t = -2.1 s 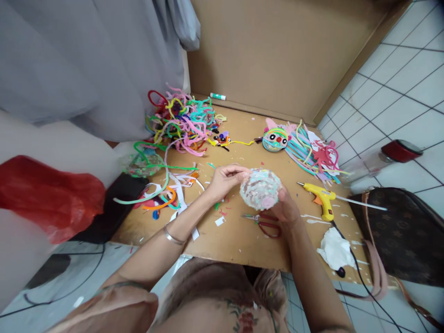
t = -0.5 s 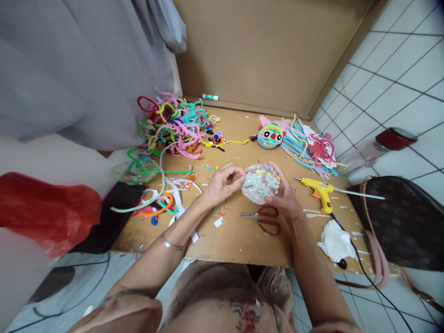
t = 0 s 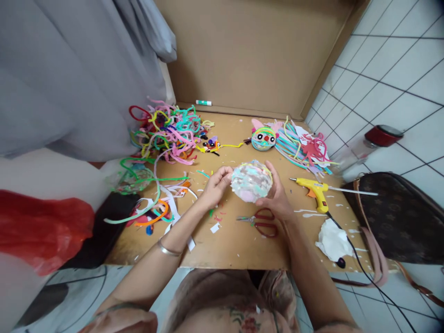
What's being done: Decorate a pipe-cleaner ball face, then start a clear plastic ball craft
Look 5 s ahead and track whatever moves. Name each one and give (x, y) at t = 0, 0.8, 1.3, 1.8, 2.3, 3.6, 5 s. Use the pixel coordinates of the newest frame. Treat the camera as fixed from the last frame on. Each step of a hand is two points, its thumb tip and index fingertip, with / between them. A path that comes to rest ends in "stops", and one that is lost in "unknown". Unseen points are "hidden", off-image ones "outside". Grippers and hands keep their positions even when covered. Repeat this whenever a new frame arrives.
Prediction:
left hand: (235, 175)/(232, 179) (236, 178)/(231, 175) (235, 176)/(231, 179) (235, 176)/(233, 178) (236, 175)/(239, 167) (245, 189)/(245, 163) (252, 201)/(250, 167)
right hand: (255, 202)/(263, 161) (249, 205)/(261, 163) (267, 187)/(261, 164) (261, 202)/(259, 166) (256, 195)/(266, 164) (262, 192)/(266, 166) (254, 204)/(263, 166)

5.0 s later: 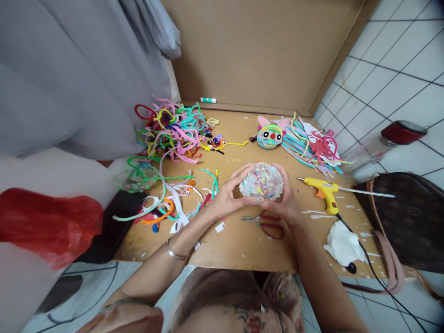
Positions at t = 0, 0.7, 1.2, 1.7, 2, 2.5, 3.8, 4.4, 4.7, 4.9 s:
left hand: (257, 203)/(255, 167) (242, 182)/(244, 179) (242, 183)/(244, 177) (242, 183)/(243, 178) (242, 183)/(242, 178) (242, 179)/(245, 176) (243, 190)/(248, 182) (239, 173)/(245, 171) (246, 185)/(247, 165) (243, 182)/(247, 165)
right hand: (260, 206)/(269, 166) (254, 210)/(267, 166) (251, 209)/(267, 168) (250, 212)/(265, 169) (249, 212)/(265, 169) (258, 206)/(261, 170) (245, 204)/(266, 165) (248, 201)/(263, 169) (252, 206)/(271, 163) (254, 203)/(264, 165)

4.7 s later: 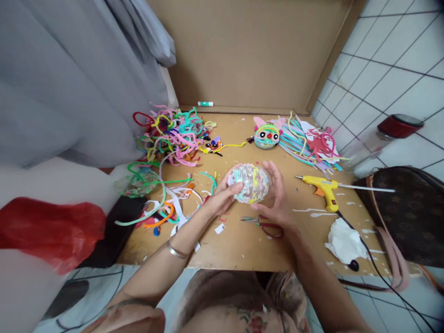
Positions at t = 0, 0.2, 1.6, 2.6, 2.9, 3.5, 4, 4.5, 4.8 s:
clear plastic half-ball with blue and pink fuzz: (241, 182) (240, 183) (241, 183) (225, 170) (230, 174) (230, 181) (229, 176) (231, 176) (226, 172)
clear plastic half-ball with yellow fuzz: (259, 183) (259, 184) (260, 183) (262, 181) (257, 185) (252, 187) (245, 189) stops
left hand: (242, 186)/(244, 166) (238, 183)/(244, 166) (240, 183)/(247, 167) (209, 158)/(236, 161) (214, 161)/(240, 164) (221, 162)/(237, 165) (228, 170)/(231, 160) (234, 176)/(232, 161) (220, 167)/(227, 157)
right hand: (249, 205)/(266, 163) (251, 203)/(260, 165) (250, 202)/(259, 166) (252, 188)/(265, 169) (250, 187)/(256, 168) (236, 161)/(230, 163) (242, 167)/(235, 168) (246, 165)/(242, 170) (264, 155)/(261, 167)

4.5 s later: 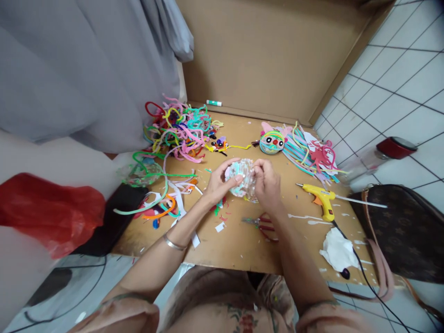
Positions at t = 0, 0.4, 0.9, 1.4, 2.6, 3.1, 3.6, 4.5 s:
clear plastic half-ball with blue and pink fuzz: (239, 177) (234, 172) (219, 161) (232, 174) (239, 176) (238, 178) (239, 178) (249, 178)
clear plastic half-ball with yellow fuzz: (253, 190) (253, 190) (251, 188) (251, 175) (252, 174) (255, 176) (257, 176) (264, 177)
left hand: (243, 177)/(240, 162) (230, 166)/(235, 157) (204, 150)/(223, 148) (224, 158)/(240, 162) (232, 162)/(242, 161) (245, 177)/(241, 162) (246, 177)/(242, 161) (254, 200)/(243, 157)
right hand: (256, 167)/(251, 172) (273, 160)/(268, 171) (251, 199)/(246, 173) (243, 183)/(255, 160) (247, 184)/(254, 159) (249, 187)/(257, 161) (252, 187)/(258, 162) (248, 197)/(262, 163)

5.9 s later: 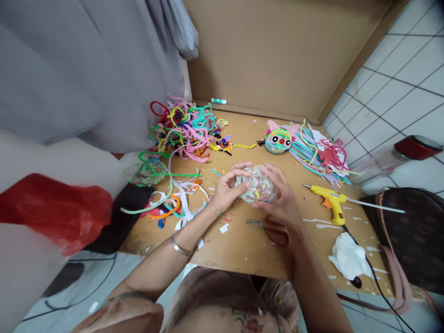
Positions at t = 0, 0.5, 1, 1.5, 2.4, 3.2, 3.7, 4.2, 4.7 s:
clear plastic half-ball with blue and pink fuzz: (248, 185) (248, 186) (247, 187) (246, 186) (257, 176) (257, 178) (256, 187) (258, 186) (256, 173)
clear plastic half-ball with yellow fuzz: (264, 184) (264, 185) (262, 186) (261, 186) (272, 177) (267, 177) (269, 187) (271, 185) (269, 174)
left hand: (252, 185)/(250, 178) (251, 186)/(249, 178) (250, 185)/(248, 180) (250, 184)/(248, 180) (249, 181)/(245, 177) (244, 173)/(241, 173) (250, 182)/(247, 178) (251, 180)/(246, 179) (244, 178)/(245, 181)
right hand: (249, 204)/(257, 169) (249, 209)/(256, 170) (246, 209)/(254, 170) (245, 208)/(253, 170) (274, 191)/(278, 159) (285, 192)/(283, 158) (267, 214)/(270, 167) (278, 207)/(273, 167) (257, 186)/(279, 165)

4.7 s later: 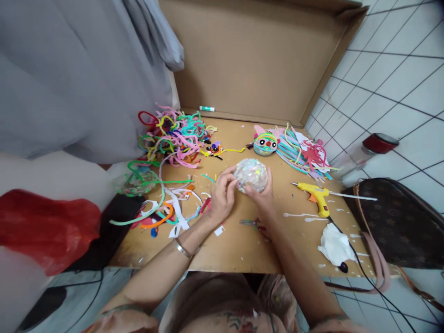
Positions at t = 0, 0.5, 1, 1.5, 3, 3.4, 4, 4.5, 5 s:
clear plastic half-ball with blue and pink fuzz: (245, 175) (249, 178) (240, 184) (241, 183) (242, 186) (242, 185) (245, 189) (243, 186) (241, 184)
clear plastic half-ball with yellow fuzz: (257, 175) (263, 178) (256, 184) (254, 186) (256, 185) stops
left hand: (234, 181)/(235, 184) (243, 190)/(239, 191) (238, 177)/(240, 168) (237, 178)/(241, 166) (240, 178)/(243, 169) (244, 179)/(244, 172) (243, 179)/(245, 173) (240, 176)/(243, 168) (238, 177)/(242, 168)
right hand: (246, 187)/(266, 167) (250, 188)/(266, 167) (243, 200)/(256, 171) (245, 199)/(253, 167) (250, 187)/(255, 168) (257, 180)/(253, 173) (252, 179)/(255, 175) (240, 194)/(253, 168) (237, 197)/(251, 167)

